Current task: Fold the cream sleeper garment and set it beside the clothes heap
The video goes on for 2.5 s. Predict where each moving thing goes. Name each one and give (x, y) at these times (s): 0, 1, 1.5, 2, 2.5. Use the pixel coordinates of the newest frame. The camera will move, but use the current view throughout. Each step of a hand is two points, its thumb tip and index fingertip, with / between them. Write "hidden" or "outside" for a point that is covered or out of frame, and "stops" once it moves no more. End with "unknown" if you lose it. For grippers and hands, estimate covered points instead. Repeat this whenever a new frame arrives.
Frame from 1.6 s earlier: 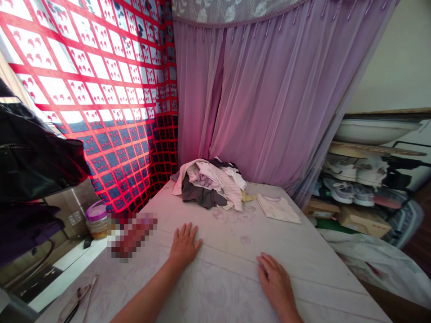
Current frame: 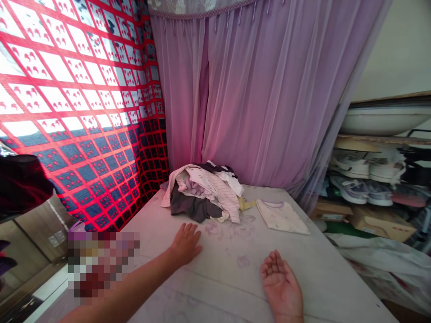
pale pink striped garment: (214, 188) (210, 199) (201, 210) (199, 207) (206, 220)
left hand: (202, 246)/(201, 234) (205, 228)/(205, 243) (185, 265)/(180, 283) (181, 262)/(181, 278) (214, 302)/(196, 316)
right hand: (281, 262)/(276, 254) (278, 259)/(274, 252) (275, 262)/(271, 254) (267, 265)/(265, 257) (267, 274)/(264, 264)

